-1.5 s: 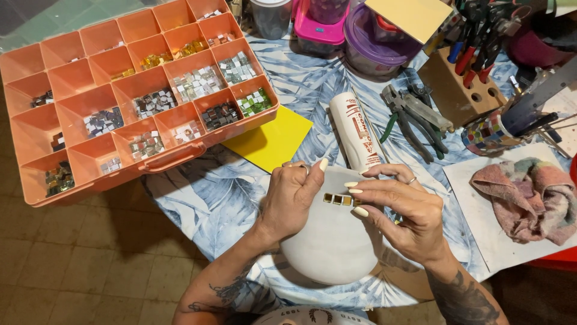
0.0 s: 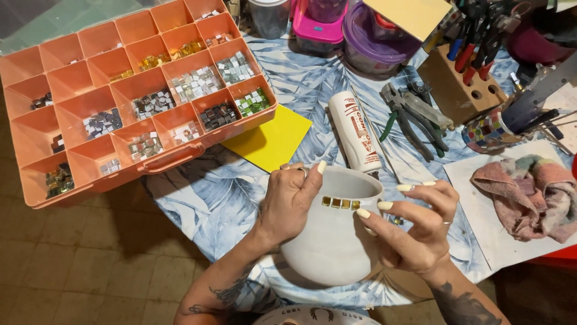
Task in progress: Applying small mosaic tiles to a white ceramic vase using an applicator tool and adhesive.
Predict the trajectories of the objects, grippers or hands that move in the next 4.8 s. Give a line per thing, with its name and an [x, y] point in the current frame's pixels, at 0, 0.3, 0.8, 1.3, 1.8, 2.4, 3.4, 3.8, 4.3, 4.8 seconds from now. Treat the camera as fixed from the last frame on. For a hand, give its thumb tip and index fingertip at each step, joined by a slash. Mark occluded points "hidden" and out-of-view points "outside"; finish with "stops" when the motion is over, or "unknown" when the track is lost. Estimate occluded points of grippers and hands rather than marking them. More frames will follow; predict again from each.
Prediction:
right hand: [375, 233]/[360, 217] [360, 219]/[361, 214] [363, 218]/[361, 212] [373, 219]/[378, 195] [363, 213]/[354, 197] [362, 208]/[352, 196] stops

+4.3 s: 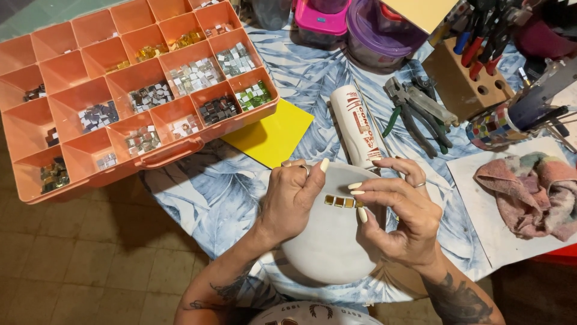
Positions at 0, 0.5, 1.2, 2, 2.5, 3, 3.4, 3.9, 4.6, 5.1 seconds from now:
left hand: [321, 166]/[300, 197] [322, 165]/[300, 198] [322, 165]/[301, 196] [321, 164]/[298, 197] [322, 166]/[298, 197] [321, 165]/[297, 193] [311, 155]/[302, 198] [319, 158]/[302, 201] [316, 157]/[301, 200] [322, 161]/[293, 191]
right hand: [365, 207]/[360, 197] [368, 206]/[359, 195] [367, 206]/[359, 195] [366, 207]/[358, 196] [366, 207]/[357, 197] [399, 212]/[399, 175] [419, 211]/[413, 188] [353, 218]/[351, 196] [352, 217]/[348, 196] [423, 202]/[417, 192]

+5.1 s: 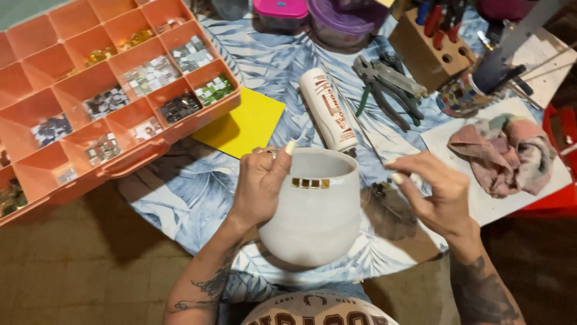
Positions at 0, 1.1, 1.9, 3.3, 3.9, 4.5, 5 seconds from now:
small gold mirror tile: hidden [381, 164] [330, 180] [321, 182] stops
left hand: [290, 147]/[266, 180] [280, 142]/[274, 187] [279, 147]/[256, 176] stops
right hand: [395, 175]/[388, 166] [383, 165]/[390, 157] [332, 185]/[344, 163] [322, 190]/[318, 175] [321, 191]/[320, 178] [360, 196]/[350, 181] [338, 193]/[328, 190]

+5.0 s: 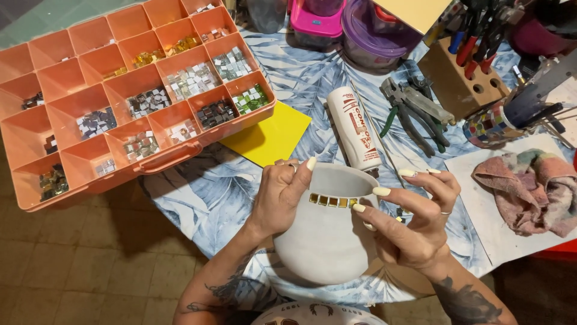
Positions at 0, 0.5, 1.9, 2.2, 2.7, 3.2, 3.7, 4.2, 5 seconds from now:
right hand: [367, 215]/[357, 211] [364, 215]/[354, 209] [362, 209]/[353, 195] [362, 210]/[353, 196] [362, 210]/[354, 196] [366, 228]/[361, 217] [365, 221]/[360, 215] [363, 218]/[357, 214] [360, 216]/[359, 191]

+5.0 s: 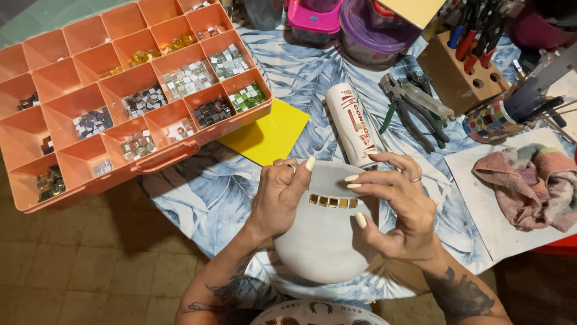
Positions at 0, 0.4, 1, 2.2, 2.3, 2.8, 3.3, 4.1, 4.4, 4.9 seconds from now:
small gold mirror tile: [343, 202] [343, 203] [342, 203] [346, 203] [346, 203] [347, 203] [343, 202] [322, 188] [322, 192] [322, 194]
small gold mirror tile: [352, 203] [353, 204] [351, 204] [356, 203] [356, 202] [356, 203] [353, 202] [332, 188] [333, 192] [333, 194]
left hand: [309, 163]/[283, 192] [308, 163]/[284, 193] [305, 164]/[286, 194] [309, 164]/[289, 195] [310, 164]/[287, 194] [311, 164]/[290, 194] [309, 163]/[286, 191] [295, 149]/[291, 186] [294, 154]/[291, 191] [289, 153]/[284, 191]
right hand: [359, 213]/[358, 188] [359, 209]/[355, 193] [357, 207]/[354, 194] [370, 221]/[373, 201] [373, 221]/[372, 203] [370, 229]/[365, 215] [398, 223]/[396, 198] [418, 217]/[416, 208] [400, 218]/[408, 212] [403, 209]/[407, 210]

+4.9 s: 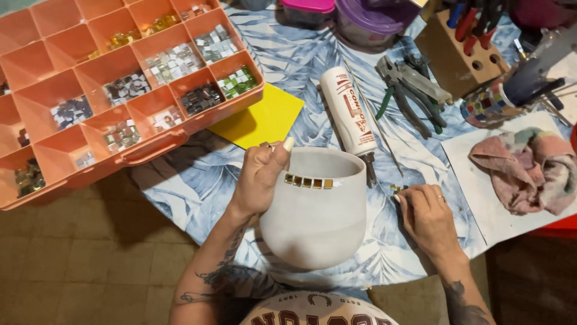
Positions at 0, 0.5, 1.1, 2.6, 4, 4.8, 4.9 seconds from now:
small gold mirror tile: hidden [393, 190] [365, 189] [333, 185] stops
right hand: [399, 196]/[403, 197] [397, 195]/[397, 194] [366, 193]/[370, 182] [332, 193]/[332, 176] [332, 192]/[335, 183] stops

